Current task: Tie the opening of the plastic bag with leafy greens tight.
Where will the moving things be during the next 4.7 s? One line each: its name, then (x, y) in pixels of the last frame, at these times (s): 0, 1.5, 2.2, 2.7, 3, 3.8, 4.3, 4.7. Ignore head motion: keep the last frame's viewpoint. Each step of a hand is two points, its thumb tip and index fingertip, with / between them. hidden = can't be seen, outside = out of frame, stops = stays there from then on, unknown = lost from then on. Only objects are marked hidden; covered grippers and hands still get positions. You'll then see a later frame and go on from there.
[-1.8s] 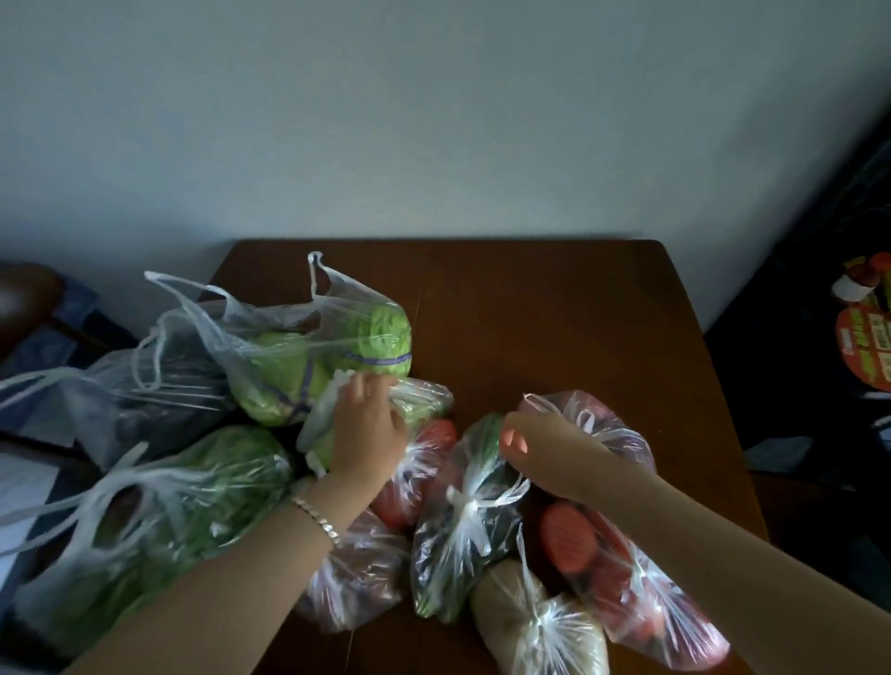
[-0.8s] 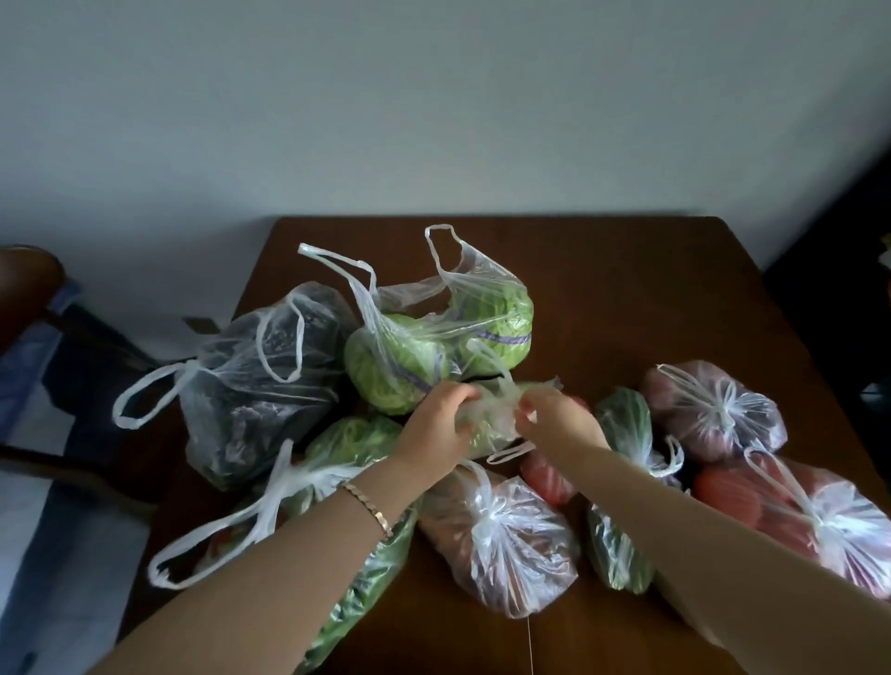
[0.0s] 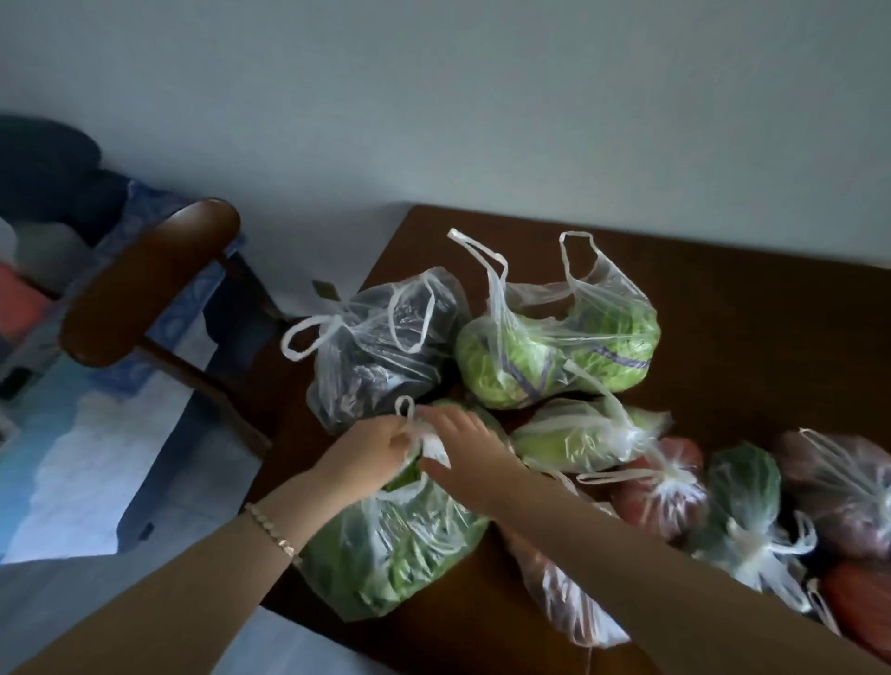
plastic bag of leafy greens: (397, 515) (403, 533) (395, 522) (397, 524) (395, 519) (399, 514) (400, 510) (401, 540)
left hand: (407, 426)/(417, 437) (429, 426)/(424, 439) (433, 414)/(437, 426) (433, 408)/(422, 430) (381, 408)/(404, 411) (440, 459)/(431, 473) (416, 407)/(418, 421) (422, 393)/(435, 390)
right hand: (420, 458)/(417, 405) (414, 416)/(394, 463) (432, 447)/(426, 432) (428, 444)/(419, 433) (436, 418)/(430, 450) (434, 394)/(426, 416) (419, 446)/(405, 460) (389, 484)/(402, 509)

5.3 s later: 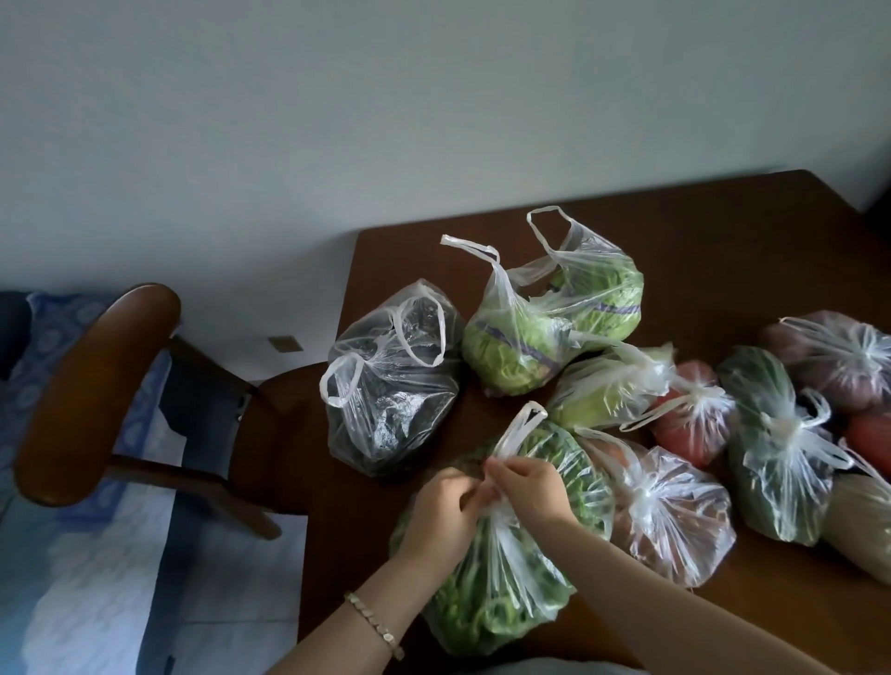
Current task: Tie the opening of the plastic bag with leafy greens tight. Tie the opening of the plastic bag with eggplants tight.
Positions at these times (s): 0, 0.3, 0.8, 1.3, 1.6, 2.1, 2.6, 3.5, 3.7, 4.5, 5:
plastic bag of dark eggplants: (393, 377) (393, 377) (393, 377) (393, 377) (393, 377) (393, 377) (392, 372) (388, 422) (391, 417) (399, 419) (398, 428)
left hand: (491, 476)/(487, 497) (483, 456)/(487, 477) (470, 463)/(470, 482) (481, 465)/(475, 482) (481, 471)/(488, 479) (473, 472)/(482, 490) (389, 400)/(362, 391) (311, 329)/(334, 353) (342, 339)/(352, 336) (376, 340)/(388, 346) (381, 350)/(378, 339)
right hand: (488, 459)/(491, 491) (479, 447)/(499, 423) (480, 476)/(471, 468) (474, 477)/(481, 473) (488, 504)/(475, 487) (476, 499)/(471, 499) (460, 401)/(477, 379) (411, 385)/(401, 380) (416, 338)/(412, 347) (412, 325)/(409, 341) (385, 370)/(374, 375)

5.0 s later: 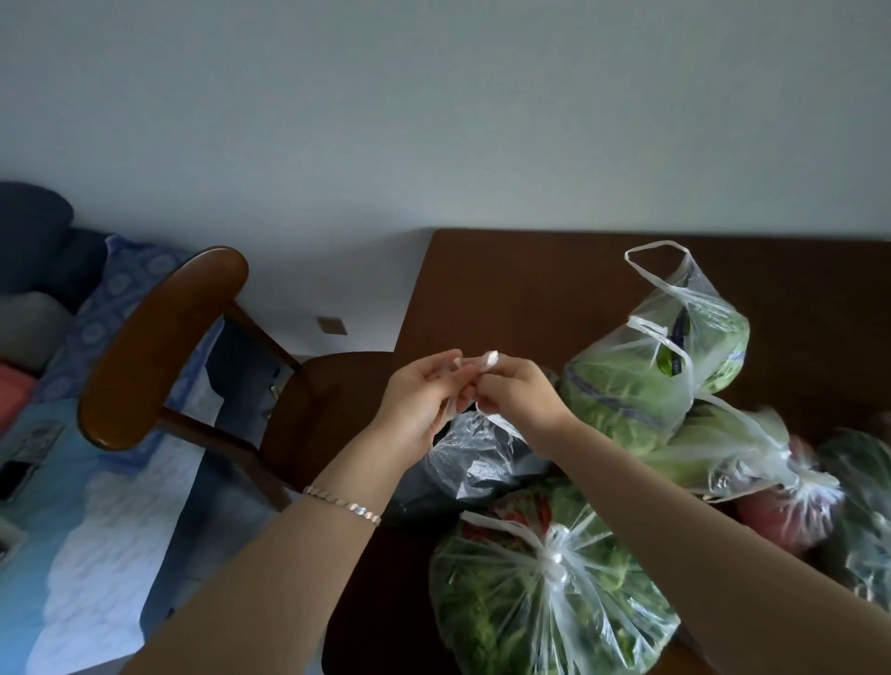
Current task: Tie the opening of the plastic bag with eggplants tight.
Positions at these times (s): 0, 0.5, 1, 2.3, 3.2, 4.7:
plastic bag of dark eggplants: (466, 448) (455, 436) (435, 429) (427, 430) (438, 425) (438, 425)
left hand: (481, 370)/(470, 355) (487, 381)/(486, 389) (441, 354)/(437, 355) (442, 358)/(437, 362) (416, 387)/(425, 368) (460, 372)/(487, 396)
right hand: (476, 390)/(460, 392) (498, 359)/(493, 386) (454, 375)/(447, 355) (450, 380)/(434, 362) (471, 388)/(472, 408) (499, 334)/(486, 363)

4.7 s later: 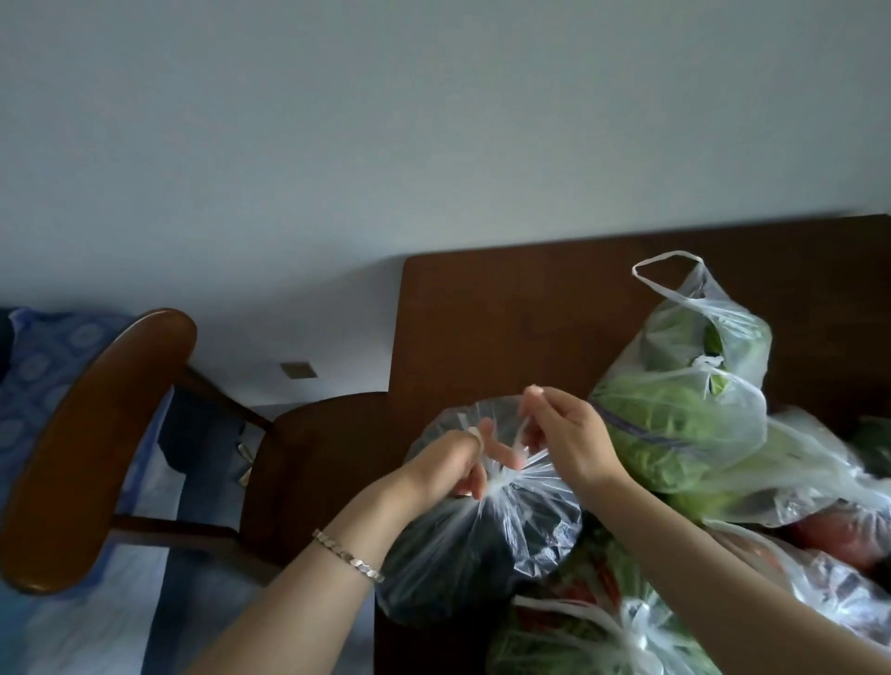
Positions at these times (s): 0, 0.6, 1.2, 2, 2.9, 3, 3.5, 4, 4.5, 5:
left hand: (488, 436)/(524, 459) (461, 416)/(508, 440) (465, 396)/(488, 411) (503, 482)/(498, 481) (497, 476)/(493, 483) (502, 479)/(493, 484) (489, 477)/(486, 478) (489, 475)/(499, 488) (478, 475)/(481, 474) (492, 436)/(493, 421)
right hand: (528, 387)/(522, 426) (497, 469)/(487, 474) (473, 488)/(496, 510) (499, 465)/(494, 479) (496, 491)/(483, 480) (495, 488)/(484, 481) (493, 493)/(501, 491) (494, 500)/(481, 490) (503, 509)/(515, 522) (549, 493)/(538, 483)

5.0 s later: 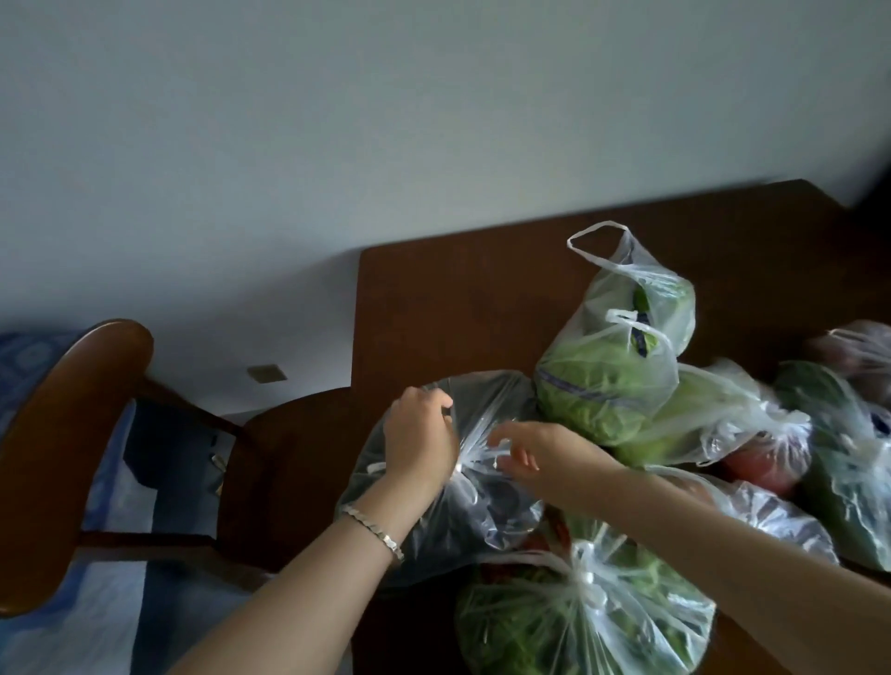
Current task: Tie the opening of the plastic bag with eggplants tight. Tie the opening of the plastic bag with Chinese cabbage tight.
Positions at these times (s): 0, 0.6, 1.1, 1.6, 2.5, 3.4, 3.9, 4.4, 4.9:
plastic bag of dark eggplants: (445, 476) (416, 468) stops
plastic bag of Chinese cabbage: (617, 345) (637, 337) (624, 348) (620, 349) (642, 330) (662, 361) (660, 356) (666, 355) (648, 356)
left hand: (442, 408)/(444, 395) (715, 325)/(686, 331) (669, 267)/(679, 300) (647, 240)/(663, 269) (645, 247)/(657, 265) (721, 300)/(734, 317) (726, 322)/(716, 337) (725, 308)/(714, 347) (728, 329)/(720, 344)
right hand: (495, 452)/(485, 446) (769, 324)/(750, 328) (625, 297)/(637, 246) (669, 315)/(661, 302) (708, 232)/(732, 255) (733, 289)/(706, 294) (724, 335)/(712, 349) (721, 294)/(737, 321) (707, 327)/(718, 314)

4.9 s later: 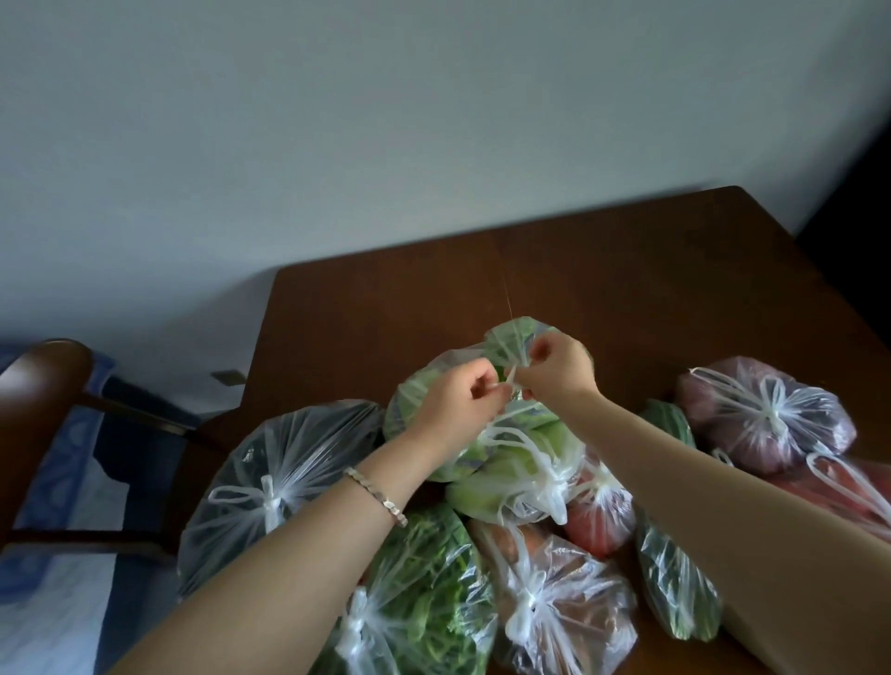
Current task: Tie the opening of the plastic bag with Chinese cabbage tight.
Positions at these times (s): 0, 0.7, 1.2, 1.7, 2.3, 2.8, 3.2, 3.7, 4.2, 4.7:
plastic bag of Chinese cabbage: (480, 397) (486, 392) (470, 380) (475, 378) (478, 378) (473, 376) (475, 379) (480, 379) stops
left hand: (510, 383)/(491, 401) (486, 371)/(484, 378) (456, 334)/(464, 344) (425, 314)/(441, 323) (431, 315)/(463, 345) (446, 340)/(475, 340) (443, 331)/(480, 345) (431, 325)/(458, 349) (479, 321)/(491, 321) (475, 352)/(475, 344)
right hand: (519, 373)/(525, 362) (508, 385)/(497, 380) (481, 321)/(492, 353) (514, 399)/(533, 412) (493, 380)/(511, 407) (509, 321)/(506, 345) (498, 336)/(495, 324) (481, 337)/(469, 353) (469, 364)/(480, 381) (483, 348)/(479, 363)

